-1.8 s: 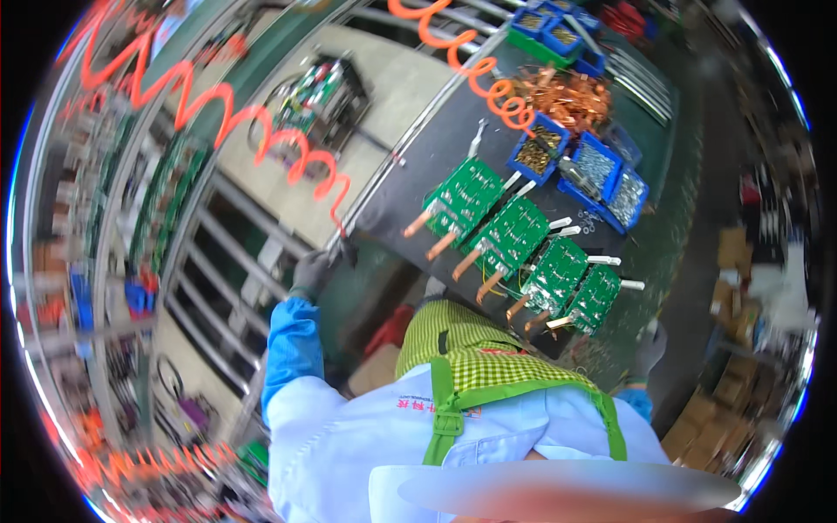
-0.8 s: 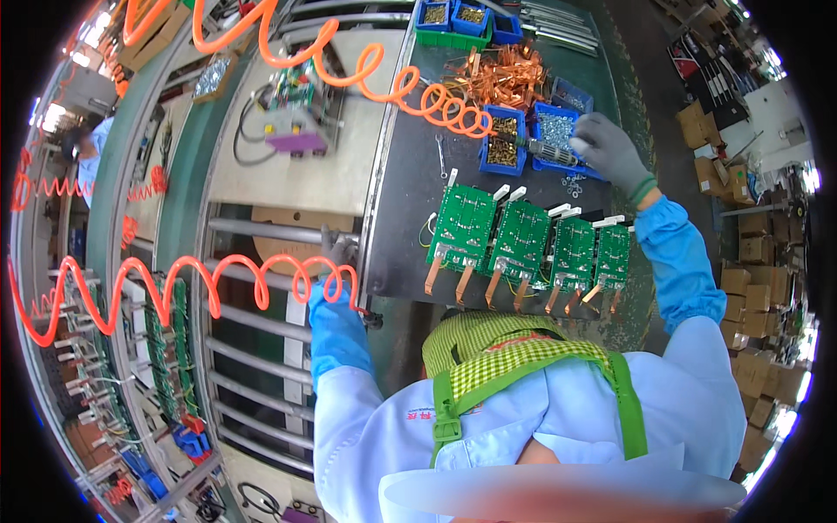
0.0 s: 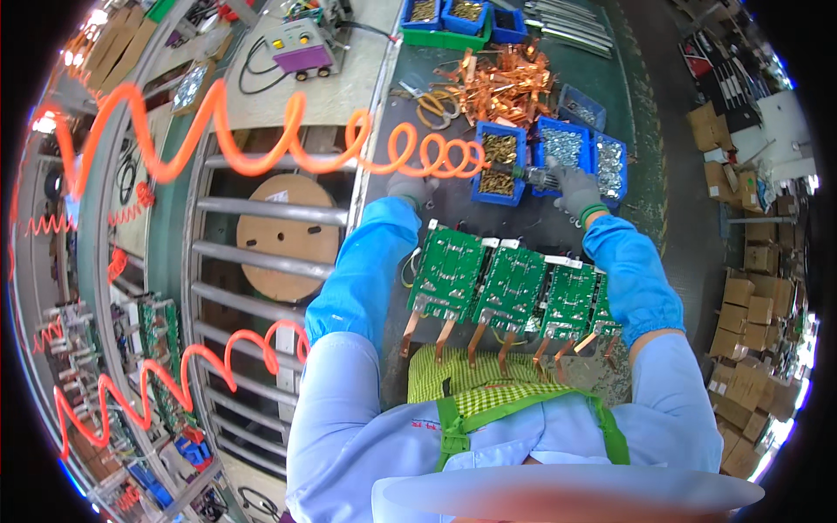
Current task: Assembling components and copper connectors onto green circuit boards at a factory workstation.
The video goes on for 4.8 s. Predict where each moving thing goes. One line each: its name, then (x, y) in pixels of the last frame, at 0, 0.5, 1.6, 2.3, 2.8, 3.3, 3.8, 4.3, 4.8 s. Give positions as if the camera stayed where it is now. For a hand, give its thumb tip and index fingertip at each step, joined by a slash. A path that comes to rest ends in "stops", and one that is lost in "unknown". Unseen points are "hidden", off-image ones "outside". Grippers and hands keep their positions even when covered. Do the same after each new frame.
pneumatic screwdriver: (536, 175) (551, 180) hidden (497, 395) (477, 355) (467, 348) (459, 348) (475, 343) (548, 366)
small steel wrench: hidden hidden (359, 377) (408, 316) (415, 315) (412, 321) (414, 321) (417, 319) (435, 337)
left hand: (430, 182)/(419, 173) (417, 194)/(411, 180) (365, 373)/(356, 334) (408, 315)/(417, 301) (424, 298)/(434, 290) (424, 298)/(435, 296) (428, 299)/(437, 298) (425, 295)/(436, 289) (440, 321)/(448, 311)

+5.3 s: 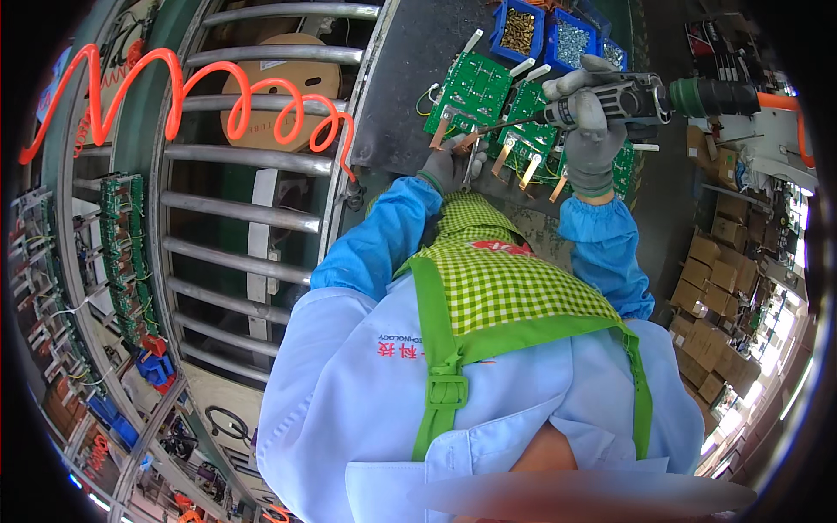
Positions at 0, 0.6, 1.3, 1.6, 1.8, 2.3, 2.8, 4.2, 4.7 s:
pneumatic screwdriver: (617, 102) (606, 88) (613, 90) (660, 126) (658, 129) (663, 135) (647, 131) (667, 157) (665, 156)
small steel wrench: (469, 165) (470, 165) (471, 165) (463, 173) (486, 173) (492, 179) (493, 179) (503, 182) (509, 185)
left hand: (457, 133)/(477, 137) (468, 137)/(479, 139) (471, 139)/(480, 141) (472, 151)/(478, 149) (489, 155)/(496, 152) (491, 147)/(503, 151) (494, 146)/(504, 152) (509, 161)/(512, 156) (511, 155)/(519, 155)
right hand: (591, 96)/(588, 61) (574, 90)/(567, 56) (593, 87)/(583, 56) (644, 116)/(642, 82) (647, 125)/(636, 87) (646, 127)/(642, 87) (619, 126)/(617, 90) (646, 153)/(645, 114) (645, 164)/(640, 119)

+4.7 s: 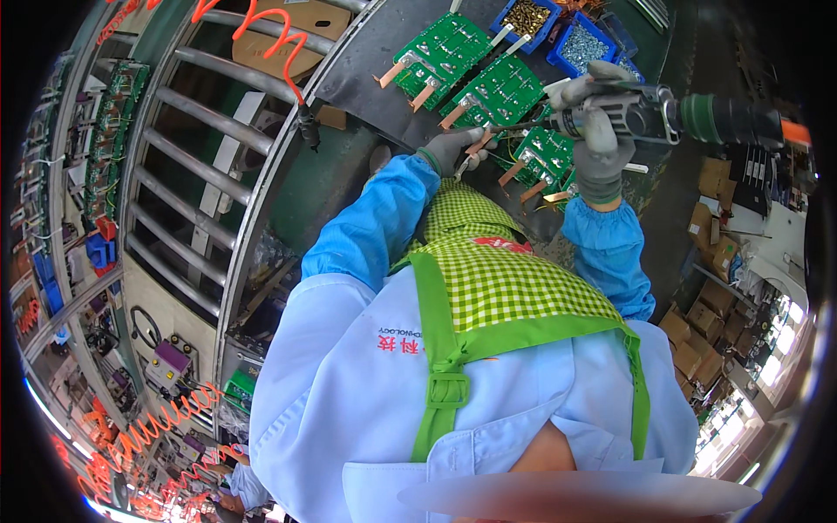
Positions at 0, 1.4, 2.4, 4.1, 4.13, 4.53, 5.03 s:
pneumatic screwdriver: (625, 115) (681, 163) (664, 166) (692, 205) (692, 203) (683, 208) (684, 206)
small steel wrench: (466, 161) (462, 170) (497, 179) (518, 205) (519, 204) (520, 202) hidden
left hand: (475, 129)/(487, 134) (471, 156)/(478, 154) (510, 161)/(516, 170) (530, 174)/(536, 180) (532, 175)/(537, 181) (540, 178)/(540, 184) (540, 178)/(536, 181)
right hand: (593, 116)/(594, 66) (661, 148)/(664, 108) (638, 157)/(644, 124) (682, 202)/(681, 163) (679, 199)/(679, 161) (665, 207)/(667, 159) (681, 202)/(677, 160)

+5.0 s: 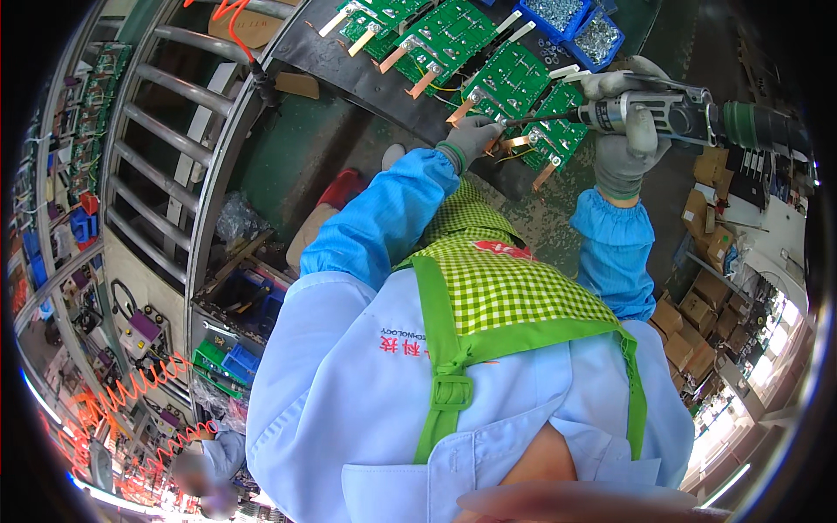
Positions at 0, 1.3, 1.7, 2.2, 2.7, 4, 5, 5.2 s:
pneumatic screwdriver: (657, 115) (643, 116) (636, 110) (640, 110) (693, 149) (685, 154) (678, 152) (677, 153)
small steel wrench: hidden hidden hidden hidden (465, 151) (508, 170) stops
left hand: (501, 127)/(499, 132) (500, 129)/(500, 133) (500, 126)/(498, 130) (498, 125)/(500, 131) (485, 127)/(496, 134) (517, 151)/(523, 147) (507, 137)/(523, 140) (508, 137)/(526, 142)
right hand: (651, 109)/(638, 61) (613, 109)/(612, 73) (604, 103)/(602, 69) (610, 102)/(606, 62) (687, 141)/(677, 91) (689, 151)/(677, 105) (669, 149)/(667, 104) (667, 147)/(667, 102)

